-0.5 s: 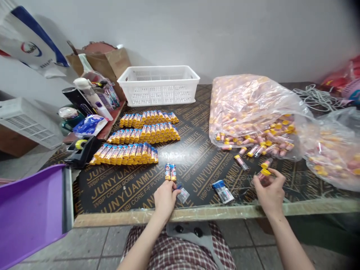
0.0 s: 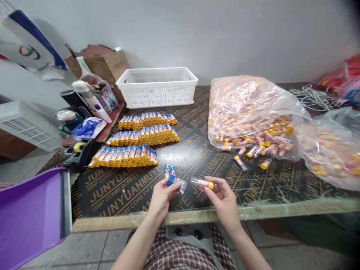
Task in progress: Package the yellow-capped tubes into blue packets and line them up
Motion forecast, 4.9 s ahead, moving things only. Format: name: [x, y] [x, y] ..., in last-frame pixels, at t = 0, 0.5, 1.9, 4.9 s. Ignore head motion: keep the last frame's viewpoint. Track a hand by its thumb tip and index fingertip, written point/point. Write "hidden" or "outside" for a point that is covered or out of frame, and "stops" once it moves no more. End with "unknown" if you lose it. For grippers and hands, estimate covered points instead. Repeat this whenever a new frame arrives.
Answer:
green mug: [70, 124] [70, 124] [70, 124] [77, 138]
yellow-capped tube: [204, 184] [195, 190] [192, 205] [163, 180]
blue printed packet sleeve: [177, 183] [175, 181] [190, 200] [163, 178]
left hand: [181, 183]/[177, 180] [173, 177]/[174, 181] [194, 196]/[196, 199] [49, 136]/[47, 142]
right hand: [206, 188]/[208, 181] [201, 201]/[200, 194] [199, 217]/[195, 184] [189, 152]/[199, 132]

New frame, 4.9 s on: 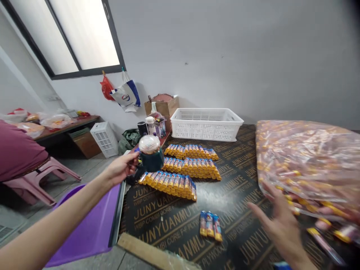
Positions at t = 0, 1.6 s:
round mug lid: [149, 143] outside

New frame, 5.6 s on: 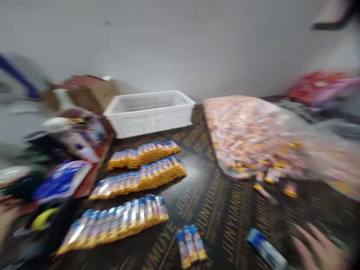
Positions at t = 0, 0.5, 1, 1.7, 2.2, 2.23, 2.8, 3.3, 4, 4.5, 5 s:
yellow-capped tube: [264, 194] [264, 194] [264, 204] [267, 219] [267, 219] [267, 219] [267, 219] [269, 220] [279, 251] [258, 268] outside
blue printed packet sleeve: hidden hidden hidden hidden hidden hidden hidden [272, 267] [247, 244] [244, 257] outside
stack of flat blue packets: [267, 249] [267, 249] [267, 249] [268, 265] [275, 241] [267, 233] [262, 261] [260, 262] [254, 255] stops

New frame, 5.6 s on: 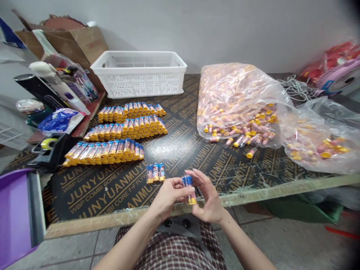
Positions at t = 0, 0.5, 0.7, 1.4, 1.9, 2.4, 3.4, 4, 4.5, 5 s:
yellow-capped tube: [190, 191] [162, 175] [139, 174] [143, 175] stops
blue printed packet sleeve: [188, 187] [161, 171] [139, 172] [143, 173] stops
heap of yellow-capped tubes: [239, 132] [239, 132] [239, 132] [231, 130] [244, 142] [248, 143] [244, 153] [241, 166] [237, 168] [240, 164]
left hand: [195, 190]/[193, 185] [168, 174]/[162, 174] [147, 170]/[139, 173] [189, 189]/[186, 193] [213, 161]/[211, 149] [220, 146]/[221, 142] [233, 146]/[228, 136] [234, 161]/[227, 146] unknown
right hand: [196, 204]/[195, 172] [191, 179]/[196, 152] [210, 142]/[211, 134] [204, 127]/[211, 124] [224, 152]/[224, 147] [266, 121]/[264, 117] [252, 141]/[254, 134] [248, 151]/[247, 139] [251, 151]/[247, 144] [211, 166]/[209, 160]

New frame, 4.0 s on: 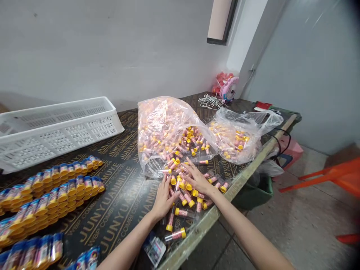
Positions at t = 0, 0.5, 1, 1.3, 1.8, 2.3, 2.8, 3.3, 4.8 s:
stack of flat blue packets: [154, 248] [154, 248] [152, 250] [149, 256] outside stops
yellow-capped tube: hidden hidden hidden hidden [149, 230] outside outside outside outside
blue printed packet sleeve: hidden hidden [153, 245] [152, 247] [119, 256] outside outside outside outside
yellow-capped tube: hidden hidden [154, 215] [152, 223] stops
right hand: [183, 177]/[181, 164] [183, 179]/[180, 171] [154, 214]/[153, 206] [159, 220]/[153, 210] [150, 235]/[149, 222] outside outside outside [148, 222]/[146, 205]

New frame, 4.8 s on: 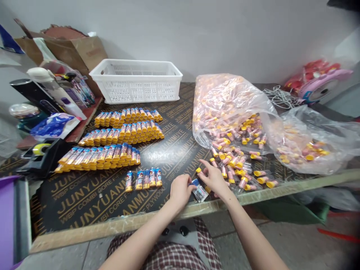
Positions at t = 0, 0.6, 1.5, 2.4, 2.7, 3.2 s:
yellow-capped tube: [201, 173] [208, 175] [187, 184] [186, 197] [163, 190] [120, 185]
blue printed packet sleeve: [198, 190] [197, 186] [176, 175] [185, 193] [162, 186] [120, 182]
left hand: [195, 185]/[193, 185] [191, 181]/[188, 183] [173, 167]/[175, 172] [189, 190]/[188, 193] [165, 181]/[160, 187] [127, 172]/[121, 179]
right hand: [201, 172]/[200, 160] [212, 180]/[209, 174] [197, 194]/[190, 184] [192, 210]/[189, 178] [187, 195]/[192, 167] [189, 192]/[191, 170]

